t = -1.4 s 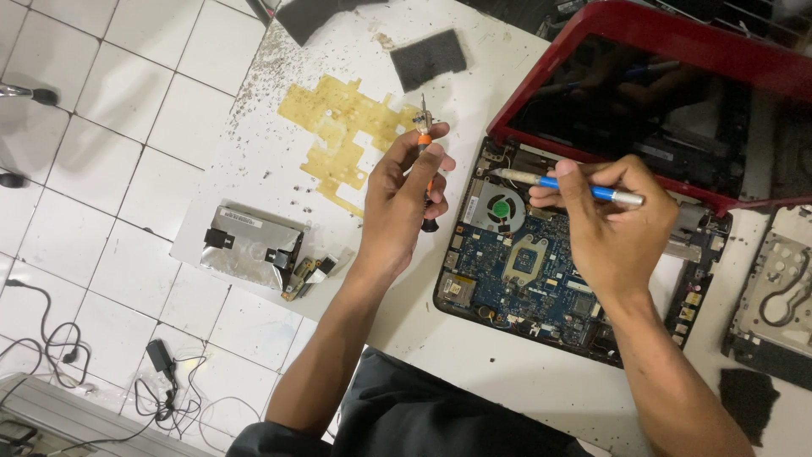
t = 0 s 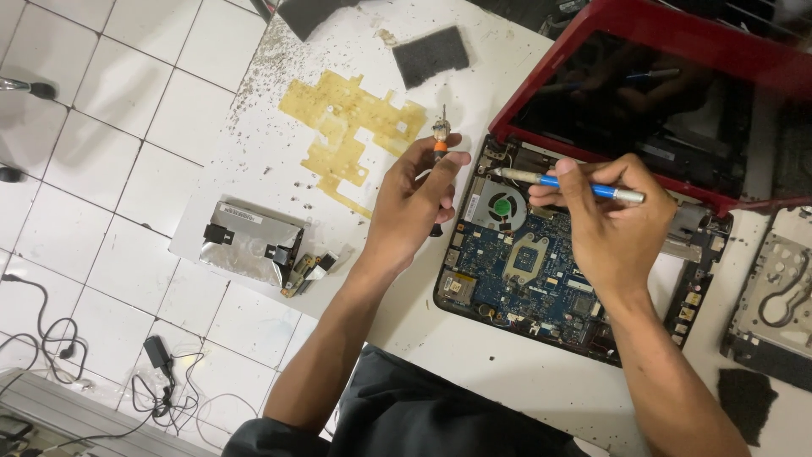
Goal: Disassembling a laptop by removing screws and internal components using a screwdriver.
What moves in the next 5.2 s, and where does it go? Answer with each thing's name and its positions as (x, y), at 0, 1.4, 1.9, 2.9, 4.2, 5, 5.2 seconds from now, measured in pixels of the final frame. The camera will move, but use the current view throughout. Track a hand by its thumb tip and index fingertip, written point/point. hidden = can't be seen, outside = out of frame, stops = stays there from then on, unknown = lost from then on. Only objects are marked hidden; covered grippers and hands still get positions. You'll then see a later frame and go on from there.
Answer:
blue and silver craft knife: (568, 185) (572, 181) (551, 251) (474, 361) (483, 362) stops
orange and black screwdriver: (439, 171) (444, 174) (415, 159) (442, 170) (462, 227) (519, 250) (526, 246)
left hand: (456, 157)/(466, 145) (462, 158)/(473, 154) (422, 139)/(435, 134) (469, 166)/(479, 158) (460, 184)/(451, 146) (459, 180)/(449, 159) (463, 187)/(459, 151)
right hand: (559, 164)/(573, 190) (566, 161)/(581, 188) (543, 261)/(554, 256) (473, 384)/(483, 370) (479, 281)/(469, 288) (547, 290)/(522, 277) (549, 282)/(523, 269)

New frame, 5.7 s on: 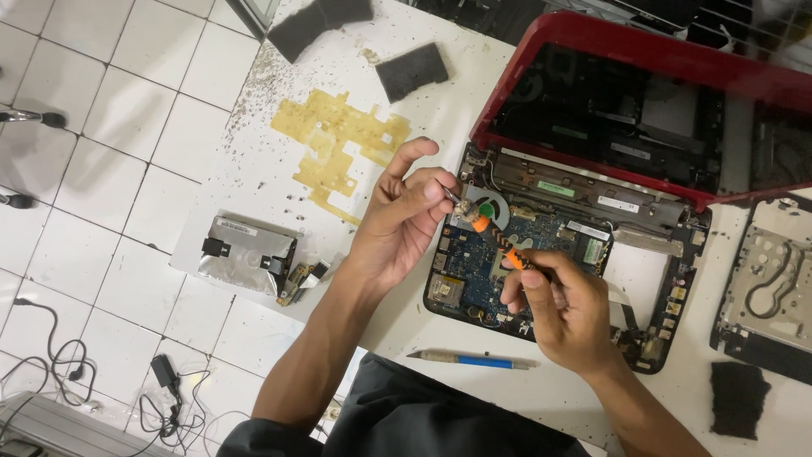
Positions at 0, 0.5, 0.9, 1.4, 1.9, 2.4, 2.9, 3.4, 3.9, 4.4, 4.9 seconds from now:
orange and black screwdriver: (502, 244) (509, 248) (512, 242) (575, 207) (486, 147) (448, 150) (449, 152) stops
left hand: (436, 189)/(431, 151) (440, 191)/(435, 155) (449, 192)/(434, 161) (452, 180)/(441, 152) (445, 181)/(454, 164) stops
right hand: (525, 276)/(503, 266) (530, 275)/(526, 259) (533, 273)/(528, 251) (604, 238)/(607, 218) (498, 136)/(486, 137) (438, 140)/(442, 135) (436, 139)/(438, 139) (434, 136)/(438, 136) (430, 142)/(433, 137) (430, 143)/(438, 133) (431, 152)/(440, 139)

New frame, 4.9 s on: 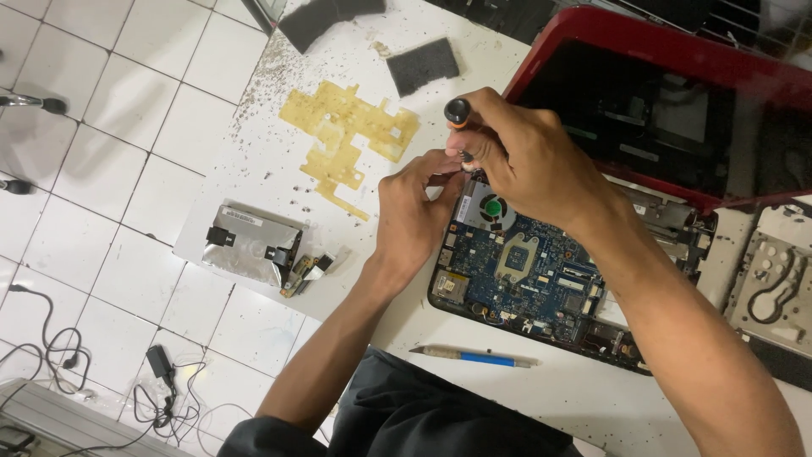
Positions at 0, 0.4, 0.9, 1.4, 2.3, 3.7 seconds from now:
orange and black screwdriver: (464, 147) (476, 150) (487, 147) (491, 146) (498, 157) (634, 235)
left hand: (463, 175)/(468, 158) (464, 180)/(471, 161) (460, 182)/(470, 150) (474, 180)/(475, 156) (465, 187)/(472, 158) (517, 229)/(522, 201)
right hand: (451, 141)/(459, 129) (460, 157)/(474, 133) (473, 152)/(490, 130) (471, 161)/(489, 123) (488, 171)/(498, 169) (620, 237)/(655, 228)

